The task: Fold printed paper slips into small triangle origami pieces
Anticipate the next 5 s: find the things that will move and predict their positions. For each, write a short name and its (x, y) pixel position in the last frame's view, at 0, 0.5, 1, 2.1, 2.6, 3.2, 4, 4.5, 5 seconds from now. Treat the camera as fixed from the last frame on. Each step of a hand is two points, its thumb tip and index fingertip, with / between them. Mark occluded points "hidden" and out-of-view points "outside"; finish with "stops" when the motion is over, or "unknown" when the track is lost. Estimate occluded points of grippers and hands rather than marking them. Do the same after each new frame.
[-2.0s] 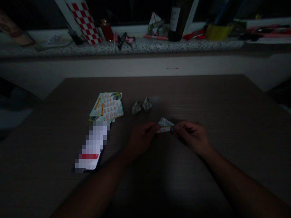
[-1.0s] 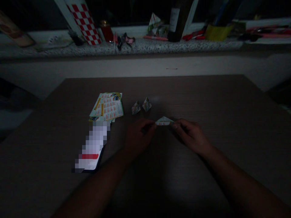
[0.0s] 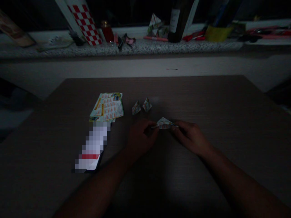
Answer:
folded printed paper slip: (164, 124) (164, 125) (165, 125) (169, 137) (168, 138) (167, 134) (164, 140) (164, 141) (164, 146)
left hand: (158, 129)/(156, 126) (159, 131)/(159, 128) (164, 135)/(165, 128) (172, 143)/(166, 134) (169, 139)/(161, 133) (165, 133)/(165, 138) (165, 133)/(163, 139) (164, 137)/(162, 140) (163, 139)/(164, 139)
right hand: (172, 128)/(169, 129) (171, 130)/(171, 134) (169, 135)/(171, 139) (174, 146)/(173, 149) (172, 142)/(172, 148) (172, 132)/(177, 143) (167, 138)/(176, 146) (167, 136)/(166, 136) (166, 142)/(164, 142)

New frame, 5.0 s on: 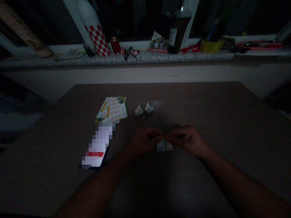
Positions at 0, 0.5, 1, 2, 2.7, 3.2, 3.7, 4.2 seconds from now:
folded printed paper slip: (165, 145) (165, 136) (164, 145) (166, 133) (165, 134) (167, 133) (165, 129) (165, 131)
left hand: (164, 138)/(165, 138) (161, 134)/(160, 133) (163, 138)/(164, 139) (163, 135)/(162, 131) (162, 132)/(159, 133) (162, 135)/(161, 127) (158, 130)/(159, 128) (159, 132)/(159, 131)
right hand: (166, 140)/(164, 141) (167, 135)/(165, 135) (166, 140)/(164, 140) (169, 130)/(166, 128) (167, 132)/(166, 135) (172, 129)/(170, 125) (172, 131)/(168, 126) (172, 131)/(170, 130)

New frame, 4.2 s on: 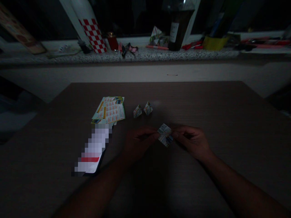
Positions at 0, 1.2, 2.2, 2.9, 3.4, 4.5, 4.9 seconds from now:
left hand: (158, 136)/(159, 134) (161, 133)/(158, 135) (164, 135)/(155, 133) (165, 137)/(154, 136) (164, 136)/(152, 134) (159, 132)/(150, 132) (158, 132)/(152, 131)
right hand: (172, 135)/(170, 134) (173, 131)/(179, 137) (168, 135)/(179, 135) (167, 136)/(176, 133) (168, 134)/(186, 136) (170, 133)/(179, 134) (173, 133)/(171, 127)

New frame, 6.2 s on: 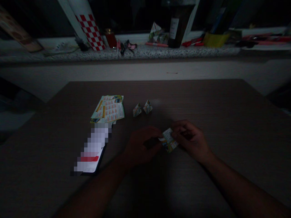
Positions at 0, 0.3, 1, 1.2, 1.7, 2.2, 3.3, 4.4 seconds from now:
folded printed paper slip: (169, 140) (168, 138) (165, 131) (166, 131) (164, 129) (167, 133) (166, 131) (163, 138)
left hand: (161, 144)/(165, 139) (162, 143)/(164, 136) (159, 137)/(159, 131) (160, 138)/(160, 133) (160, 136)/(161, 134) (161, 143)/(170, 137) (161, 134)/(159, 137) (160, 130)/(160, 138)
right hand: (173, 133)/(172, 128) (172, 132)/(172, 131) (172, 135)/(170, 131) (173, 138)/(171, 131) (170, 136)/(170, 133) (170, 140)/(170, 135) (170, 133)/(173, 135) (166, 140)/(170, 139)

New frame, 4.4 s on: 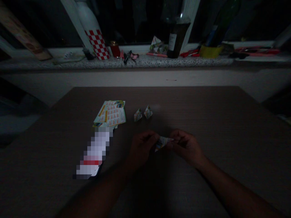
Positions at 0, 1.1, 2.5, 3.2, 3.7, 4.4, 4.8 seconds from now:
left hand: (160, 135)/(160, 143) (165, 139)/(164, 145) (161, 134)/(161, 139) (162, 136)/(161, 141) stops
right hand: (166, 145)/(169, 143) (171, 140)/(178, 157) (160, 149)/(170, 158) (165, 145)/(162, 150) (166, 143)/(164, 137) (169, 146)/(160, 136) (164, 147)/(162, 148)

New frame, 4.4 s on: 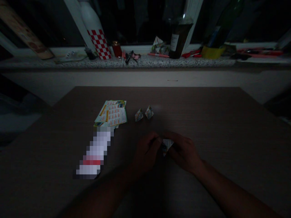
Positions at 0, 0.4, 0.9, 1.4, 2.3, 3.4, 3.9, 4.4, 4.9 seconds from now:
folded printed paper slip: (167, 145) (166, 148) (167, 149) (168, 150) (167, 147) (170, 148) (171, 154) (170, 146) (169, 147)
left hand: (161, 138)/(160, 147) (162, 138)/(159, 148) (164, 138)/(163, 152) (166, 141)/(166, 159) (165, 138)/(162, 153) (170, 147)/(167, 160) (169, 146)/(168, 160) (172, 145)/(167, 159) (173, 147)/(171, 162)
right hand: (170, 146)/(161, 136) (166, 147)/(163, 148) (164, 146)/(166, 154) (162, 150)/(166, 157) (166, 149)/(165, 158) (173, 141)/(175, 158) (171, 143)/(174, 159) (172, 139)/(174, 155) (171, 140)/(173, 156)

